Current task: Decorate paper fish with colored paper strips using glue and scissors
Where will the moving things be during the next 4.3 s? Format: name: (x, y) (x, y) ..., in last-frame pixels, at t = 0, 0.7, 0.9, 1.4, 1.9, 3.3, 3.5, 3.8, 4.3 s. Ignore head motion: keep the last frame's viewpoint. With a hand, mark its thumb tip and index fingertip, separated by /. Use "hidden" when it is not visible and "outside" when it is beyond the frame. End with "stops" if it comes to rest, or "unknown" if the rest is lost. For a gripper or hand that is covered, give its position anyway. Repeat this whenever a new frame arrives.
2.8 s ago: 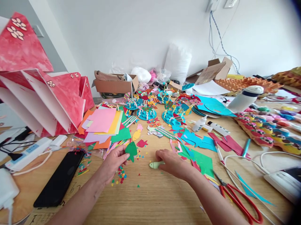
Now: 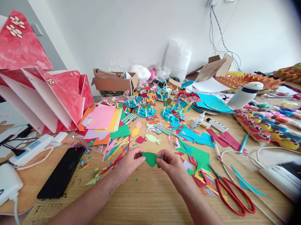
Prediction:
dark green paper fish: (150, 159) (155, 157) (153, 166) stops
left hand: (145, 157)/(145, 155) (146, 165)/(150, 155) (144, 166)/(148, 165) (150, 172)/(152, 175) (146, 167)/(151, 171) (148, 170)/(154, 176) (149, 172)/(155, 177) (145, 174)/(150, 178) (162, 175)/(166, 160)
right hand: (156, 159)/(158, 161) (159, 159)/(159, 154) (160, 166)/(155, 161) (162, 166)/(155, 161) (219, 174)/(221, 180) (220, 148)/(218, 147) (206, 128)/(208, 125) unknown

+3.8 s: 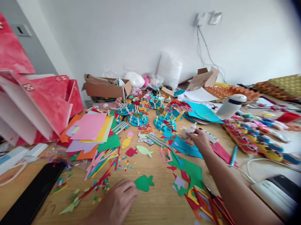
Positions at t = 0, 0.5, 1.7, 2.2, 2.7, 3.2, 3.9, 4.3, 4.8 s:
white glue bottle: hidden hidden (168, 201) (179, 183) (155, 181) (148, 178) (147, 179) (146, 179) (156, 180)
left hand: (132, 196)/(138, 202) (150, 201)/(155, 180) (154, 187)/(160, 187) (130, 192)/(136, 193) (131, 194)/(138, 189) (133, 197)/(139, 190) stops

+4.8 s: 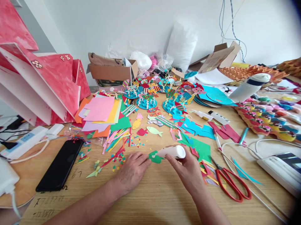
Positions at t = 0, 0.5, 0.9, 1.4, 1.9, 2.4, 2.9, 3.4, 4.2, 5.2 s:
white glue bottle: (171, 153) (182, 155) (182, 154) (170, 158) (171, 156) (172, 161) (180, 156) (178, 154) (209, 112) (203, 112)
left hand: (146, 167)/(152, 162) (143, 166)/(151, 163) (145, 166)/(151, 163) (145, 166)/(151, 163) (144, 166)/(152, 163) (145, 166)/(152, 163) (145, 166)/(152, 163) (157, 168)/(161, 154) (146, 153)/(156, 155) (142, 164)/(151, 160)
right hand: (167, 154)/(171, 152) (185, 153)/(186, 151) (188, 154)/(188, 152) (169, 163)/(172, 150) (171, 160)/(173, 149) (171, 164)/(173, 153) (180, 159)/(184, 151) (190, 159)/(185, 154) (201, 117)/(202, 113) (252, 177)/(251, 178)

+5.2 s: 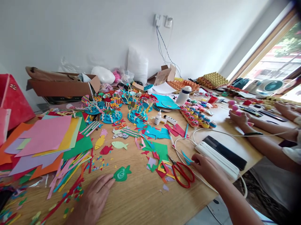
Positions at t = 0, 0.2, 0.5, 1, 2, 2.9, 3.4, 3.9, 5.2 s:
left hand: (105, 189)/(116, 180) (106, 189)/(116, 179) (107, 188)/(116, 179) (109, 191)/(116, 181) (110, 190)/(117, 182) (109, 190)/(116, 182) (109, 191)/(116, 182) (109, 190)/(117, 182) (121, 195)/(127, 181)
right hand: (193, 163)/(193, 164) (194, 164)/(194, 167) (200, 161)/(200, 162) (150, 184)/(145, 185) (144, 178)/(139, 182) (146, 184)/(141, 188) (148, 186)/(144, 188) (150, 185)/(146, 189) (148, 179)/(144, 182)

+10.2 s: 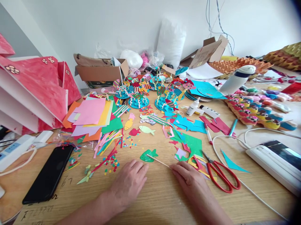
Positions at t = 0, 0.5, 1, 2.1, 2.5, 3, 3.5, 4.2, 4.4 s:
thin wooden stick: (166, 165) (166, 167) (166, 172) (167, 170) (170, 168) (167, 165) (165, 162) (161, 162) (161, 161)
left hand: (143, 175)/(149, 167) (138, 167)/(145, 163) stops
right hand: (175, 169)/(169, 171) (177, 173)/(171, 175) (178, 177)/(171, 178) (177, 176)/(172, 178) (178, 175)/(172, 175) (176, 171)/(171, 173) (173, 167)/(167, 168) (169, 166)/(165, 170) (169, 166)/(165, 169)

